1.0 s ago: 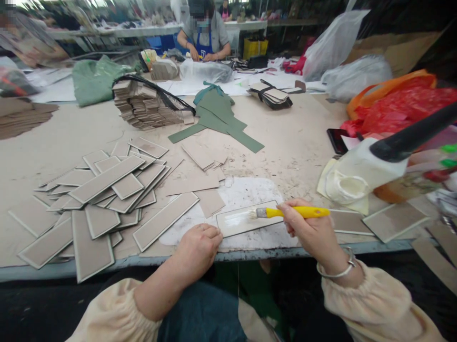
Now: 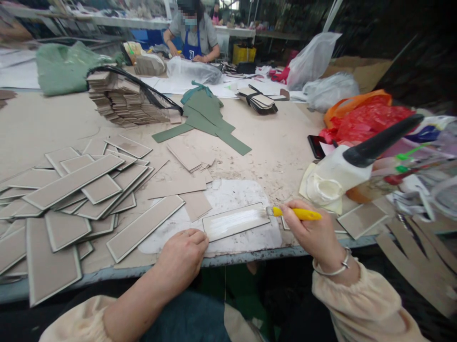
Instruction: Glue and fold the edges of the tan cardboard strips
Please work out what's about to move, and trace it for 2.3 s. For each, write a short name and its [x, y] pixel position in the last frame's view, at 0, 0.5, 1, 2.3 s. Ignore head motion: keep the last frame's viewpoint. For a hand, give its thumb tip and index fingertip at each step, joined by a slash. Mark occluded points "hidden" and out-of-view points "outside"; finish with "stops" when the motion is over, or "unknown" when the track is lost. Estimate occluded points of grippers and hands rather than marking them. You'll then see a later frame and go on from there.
yellow-handled glue brush: [291, 213] [247, 239] [253, 230] [259, 220]
right hand: [284, 208]/[282, 213] [245, 240]/[244, 244] [247, 228]/[242, 229] [254, 217]/[252, 221]

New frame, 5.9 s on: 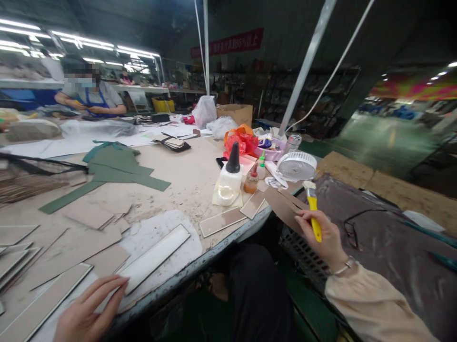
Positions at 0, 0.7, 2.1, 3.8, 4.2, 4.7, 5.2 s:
yellow-handled glue brush: [313, 209] [168, 222] [172, 210] [183, 216] [179, 215] [176, 219] [178, 218]
white rectangular backing panel: hidden [134, 263] [134, 263] [145, 265] [151, 266] [151, 258] [151, 256]
tan cardboard strip: [287, 211] [153, 266] [146, 245] [160, 244] [154, 247] [151, 256] [153, 254]
right hand: [299, 221]/[302, 220] [160, 246]/[170, 234] [165, 232]/[174, 223] [174, 229]/[183, 219] [171, 229]/[180, 218] [166, 233]/[176, 224] [169, 232]/[178, 225]

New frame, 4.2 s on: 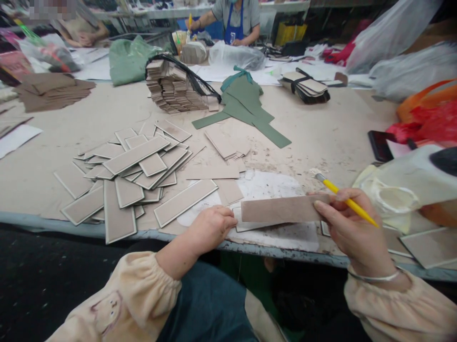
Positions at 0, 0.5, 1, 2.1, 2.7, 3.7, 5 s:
yellow-handled glue brush: [343, 197] [322, 196] [316, 194] [314, 195] [311, 194] [309, 194] [262, 209]
white rectangular backing panel: [266, 222] [268, 216] [269, 213] [268, 213] [266, 212] [264, 212] [271, 213]
tan cardboard strip: [281, 210] [271, 214] [270, 212] [268, 213] [266, 212] [263, 212] [267, 213]
right hand: [317, 206]/[336, 200] [300, 204]/[314, 200] [297, 202]/[309, 201] [295, 202]/[304, 200] [293, 202]/[300, 199] [292, 204]/[296, 197] [252, 228]/[257, 221]

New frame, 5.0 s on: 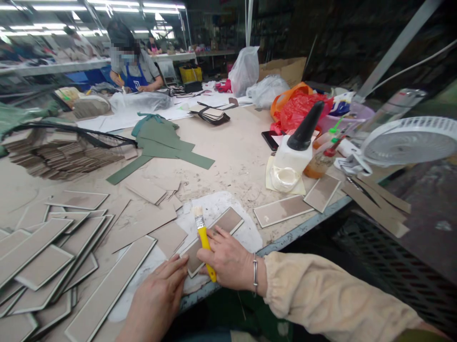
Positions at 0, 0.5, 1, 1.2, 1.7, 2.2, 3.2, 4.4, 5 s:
yellow-handled glue brush: [204, 240] [243, 204] [245, 201] [244, 200] [243, 200] [241, 202] [242, 203] [213, 237] [231, 221]
left hand: [184, 277]/[190, 270] [180, 275]/[189, 274] [182, 272]/[187, 262] [182, 273]/[188, 261] [188, 274]/[187, 259] [189, 275]/[192, 259] [187, 269]/[187, 249] [187, 268]/[190, 253] [189, 270]/[191, 250]
right hand: [200, 269]/[203, 256] [239, 217]/[236, 214] [244, 215]/[236, 211] [244, 213]/[237, 210] [243, 213]/[236, 211] [243, 215]/[236, 214] [242, 215]/[236, 214] [210, 267]/[210, 252] [227, 245]/[226, 236]

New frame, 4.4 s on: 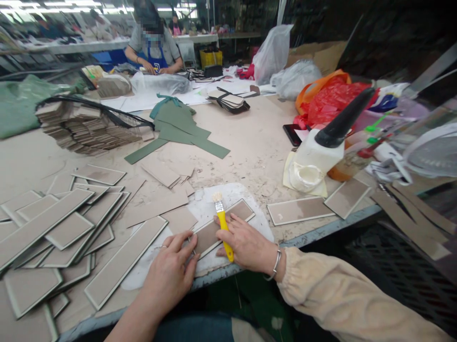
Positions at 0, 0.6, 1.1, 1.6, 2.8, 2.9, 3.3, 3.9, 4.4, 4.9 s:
yellow-handled glue brush: [224, 226] [243, 213] [227, 226] [247, 208] [443, 254] outside outside outside outside outside
white rectangular backing panel: [221, 229] [217, 231] [221, 226] [226, 224] [328, 271] [342, 270] [349, 256] [296, 225] [401, 227] [437, 232]
tan cardboard strip: [221, 229] [217, 231] [221, 226] [226, 224] [328, 271] [342, 270] [349, 256] [296, 225] [401, 227] [437, 232]
left hand: [195, 252]/[199, 238] [198, 254]/[201, 235] [220, 266]/[217, 233] [212, 242]/[213, 229] [278, 259]/[272, 256] [291, 259]/[284, 256] [321, 255]/[309, 250] [278, 236]/[277, 232] [372, 220]/[368, 220] [407, 217]/[402, 217]
right hand: [218, 255]/[220, 241] [237, 236]/[236, 227] [225, 256]/[225, 239] [238, 230]/[239, 222] [411, 254]/[418, 261] [428, 260]/[433, 265] outside [420, 291]/[441, 301] outside outside

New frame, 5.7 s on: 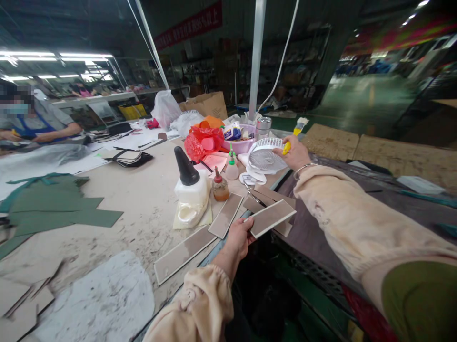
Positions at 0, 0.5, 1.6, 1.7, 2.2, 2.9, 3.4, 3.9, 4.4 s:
yellow-handled glue brush: [293, 138] [301, 137] [306, 219] [306, 218] [305, 219] [336, 212] [341, 220] [348, 234] [140, 280]
white rectangular backing panel: [271, 219] [261, 219] [249, 232] [249, 233] [250, 239] [259, 239] [268, 223] stops
tan cardboard strip: [271, 219] [261, 219] [249, 232] [249, 233] [250, 239] [259, 239] [268, 223] stops
tan cardboard strip: [271, 217] [271, 217] [269, 217] [269, 217] [269, 217] [285, 217] [287, 228] [289, 247] [121, 324]
left hand: [253, 218]/[254, 221] [247, 218]/[247, 219] [233, 231]/[229, 233] [233, 232]/[229, 234] [236, 236]/[231, 239] [246, 232]/[241, 235] [253, 207]/[251, 201] [233, 214]/[241, 221] outside
right hand: [273, 149]/[283, 143] [276, 152]/[288, 145] [290, 226]/[295, 223] [289, 226]/[295, 223] [289, 226]/[294, 222] [311, 213]/[325, 213] unknown

